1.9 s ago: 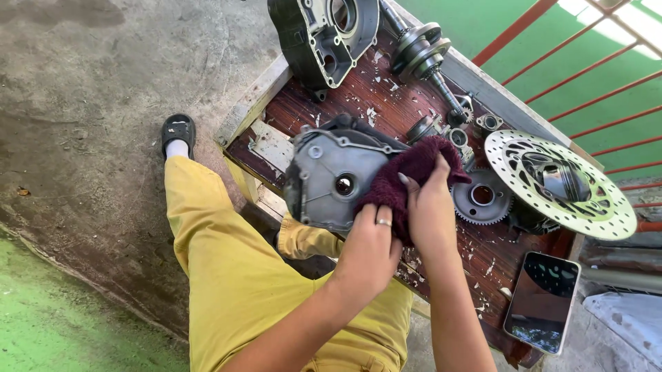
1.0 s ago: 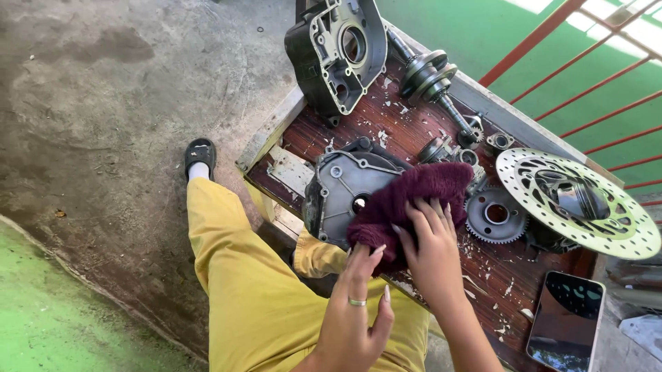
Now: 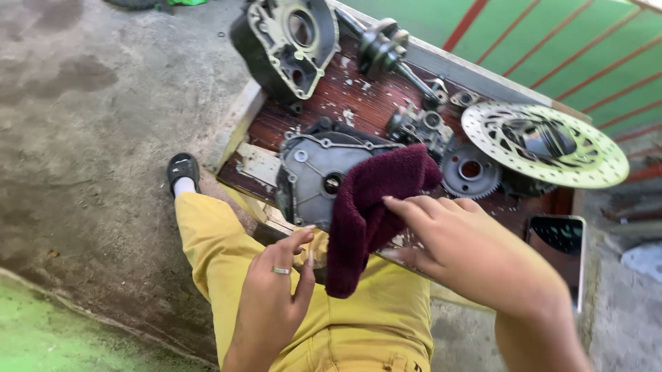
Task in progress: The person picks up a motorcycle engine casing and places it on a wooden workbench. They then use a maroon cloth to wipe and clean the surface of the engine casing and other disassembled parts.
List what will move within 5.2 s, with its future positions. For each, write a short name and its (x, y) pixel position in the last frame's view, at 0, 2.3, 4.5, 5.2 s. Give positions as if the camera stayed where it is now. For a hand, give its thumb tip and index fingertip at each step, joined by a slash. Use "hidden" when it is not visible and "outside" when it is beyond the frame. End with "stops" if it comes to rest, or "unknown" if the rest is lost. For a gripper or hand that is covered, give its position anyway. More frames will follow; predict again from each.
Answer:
maroon cloth: (374, 202) (618, 295) (418, 179) (374, 169)
left hand: (311, 270)/(311, 232) (411, 307)/(427, 293) (355, 248)/(334, 220) (320, 244)/(313, 220)
right hand: (400, 256)/(399, 199) outside (382, 203)/(407, 165) (340, 201)/(354, 156)

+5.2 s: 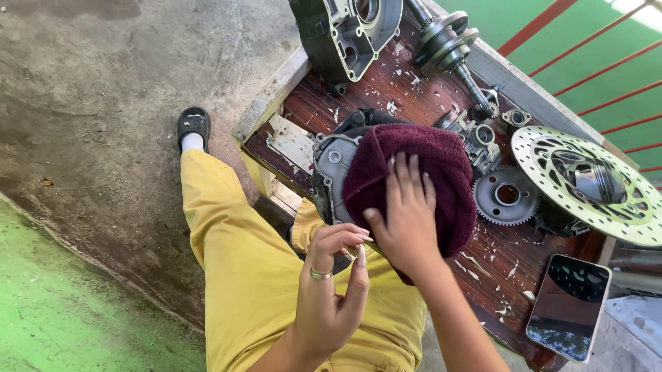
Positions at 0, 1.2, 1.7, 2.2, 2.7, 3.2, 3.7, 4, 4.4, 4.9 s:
maroon cloth: (412, 186) (433, 225) (413, 209) (417, 213) (401, 206) (407, 205) (399, 213) (405, 209) (402, 203) (401, 204)
left hand: (362, 264)/(361, 239) (391, 296)/(404, 280) (371, 248)/(373, 219) (424, 235)/(419, 184) (408, 291)/(420, 254) (424, 216)/(400, 172) (411, 246)/(409, 198) (410, 236)/(431, 196) (406, 225)/(401, 171) (405, 231)/(419, 178)
right hand: (370, 211)/(392, 168) (426, 248)/(447, 231) (378, 246)/(401, 204) (368, 282)/(391, 237) (403, 255)/(400, 227) (449, 243)/(455, 227) (416, 243)/(422, 221) (413, 246)/(416, 224) (410, 243)/(414, 218) (409, 244)/(413, 226)

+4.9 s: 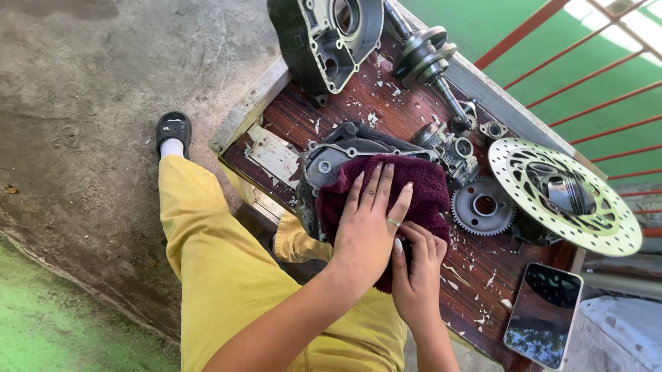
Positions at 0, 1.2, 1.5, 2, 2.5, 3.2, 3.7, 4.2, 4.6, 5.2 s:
maroon cloth: (388, 207) (393, 210) (390, 210) (400, 229) (390, 214) (377, 219) (393, 228) (383, 226) (379, 220) (387, 225)
left hand: (392, 233)/(405, 181) (370, 248)/(380, 198) (371, 245)/(392, 202) (368, 285)/(397, 232) (352, 247)/(359, 196) (336, 259)/(341, 205) (356, 276)/(372, 223) (347, 281)/(359, 227) (352, 257)/(347, 207) (347, 295)/(359, 239)
right hand: (395, 247)/(400, 228) (376, 239)/(392, 206) (376, 243)/(390, 207) (379, 280)/(395, 239) (353, 233)/(375, 198) (341, 254)/(358, 213) (360, 275)/(370, 240) (351, 282)/(364, 240) (344, 254)/(363, 211) (349, 296)/(377, 240)

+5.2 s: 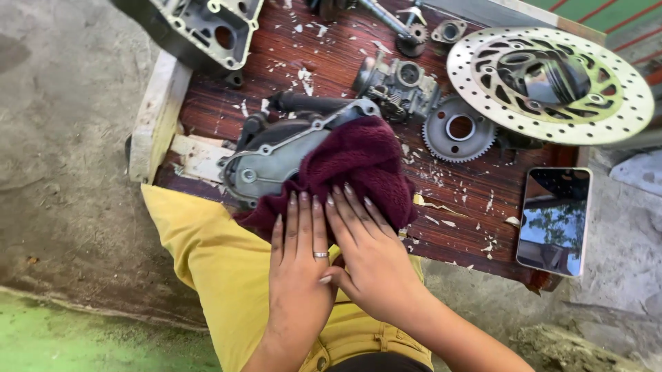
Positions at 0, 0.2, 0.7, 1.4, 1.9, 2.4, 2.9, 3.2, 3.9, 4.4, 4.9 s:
maroon cloth: (341, 178) (349, 175) (346, 181) (378, 196) (357, 201) (351, 226) (360, 205) (341, 213) (349, 209) (311, 205) (332, 209)
left hand: (327, 261)/(316, 203) (341, 256)/(320, 203) (325, 242)/(313, 205) (367, 201)/(337, 145) (352, 300)/(358, 278) (320, 280)/(324, 252) (306, 276)/(310, 253) (320, 279)/(324, 255) (346, 254)/(327, 207) (315, 239)/(278, 197) (309, 243)/(298, 187)
right hand: (315, 269)/(331, 199) (318, 243)/(333, 184) (343, 259)/(346, 215) (354, 249)/(365, 215) (349, 243)/(355, 208) (312, 205)/(308, 160) (295, 210)/(302, 146) (322, 215)/(336, 165) (352, 212)/(357, 204) (297, 211)/(296, 174) (305, 229)/(306, 186)

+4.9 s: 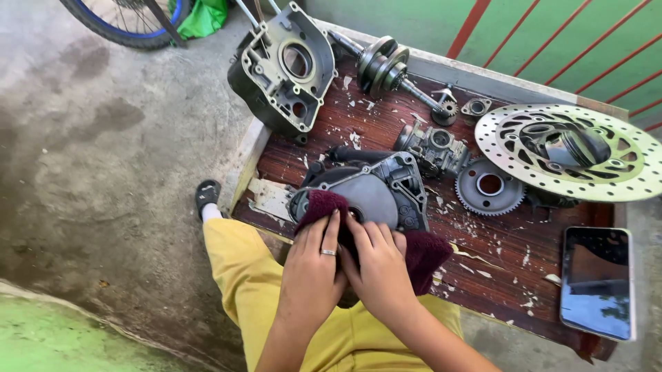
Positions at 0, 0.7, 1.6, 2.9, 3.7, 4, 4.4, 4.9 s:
maroon cloth: (367, 238) (363, 224) (271, 260) (332, 231) (371, 295) (376, 282) (450, 287) (463, 265)
left hand: (344, 269)/(340, 217) (392, 229)/(372, 187) (263, 275)/(253, 243) (397, 233)/(392, 223) (365, 304)/(355, 275) (339, 288)/(337, 264) (387, 311)/(391, 282) (405, 322)/(410, 282)
right hand: (343, 254)/(347, 217) (391, 292)/(389, 266) (396, 307)/(392, 304) (403, 315)/(398, 312) (449, 319)/(388, 281) (447, 286)/(420, 286) (545, 313)/(511, 239) (445, 260)/(477, 227)

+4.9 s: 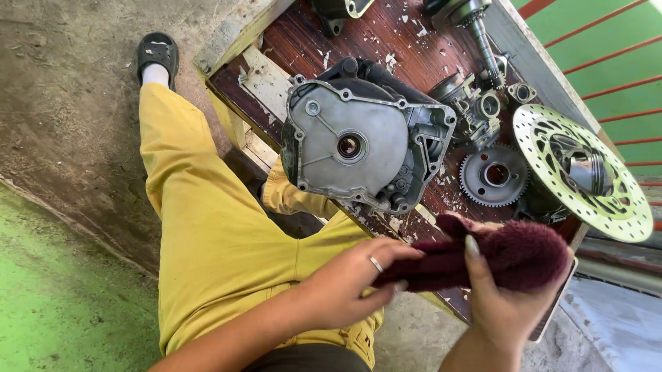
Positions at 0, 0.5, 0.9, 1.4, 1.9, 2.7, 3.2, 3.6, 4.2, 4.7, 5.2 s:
maroon cloth: (481, 258) (402, 238) (383, 227) (388, 230) (388, 226) (422, 224) (393, 225) (389, 218) (395, 230) (385, 230) (435, 244)
grey metal engine casing: (360, 142) (360, 142) (360, 142) (362, 144) (360, 141) (352, 146) (352, 146) (369, 146) (361, 152) (372, 150) (360, 148)
left hand: (394, 289)/(415, 253) (393, 294)/(385, 255) (394, 308)/(387, 282) (390, 301)/(392, 269) (390, 293)/(392, 256) (381, 286)/(389, 240) (384, 292)/(382, 268) (383, 299)/(378, 301) (384, 295)/(387, 267) (381, 294)/(379, 294) (374, 277)/(382, 240)
right hand: (459, 246)/(514, 229) (407, 225)/(411, 208) (371, 234)/(388, 213) (384, 229)/(404, 190) (388, 218)/(402, 181) (451, 217)/(476, 196) (383, 209)/(417, 176) (372, 204)/(431, 173) (384, 214)/(447, 178) (366, 203)/(433, 172) (467, 229)/(483, 209)

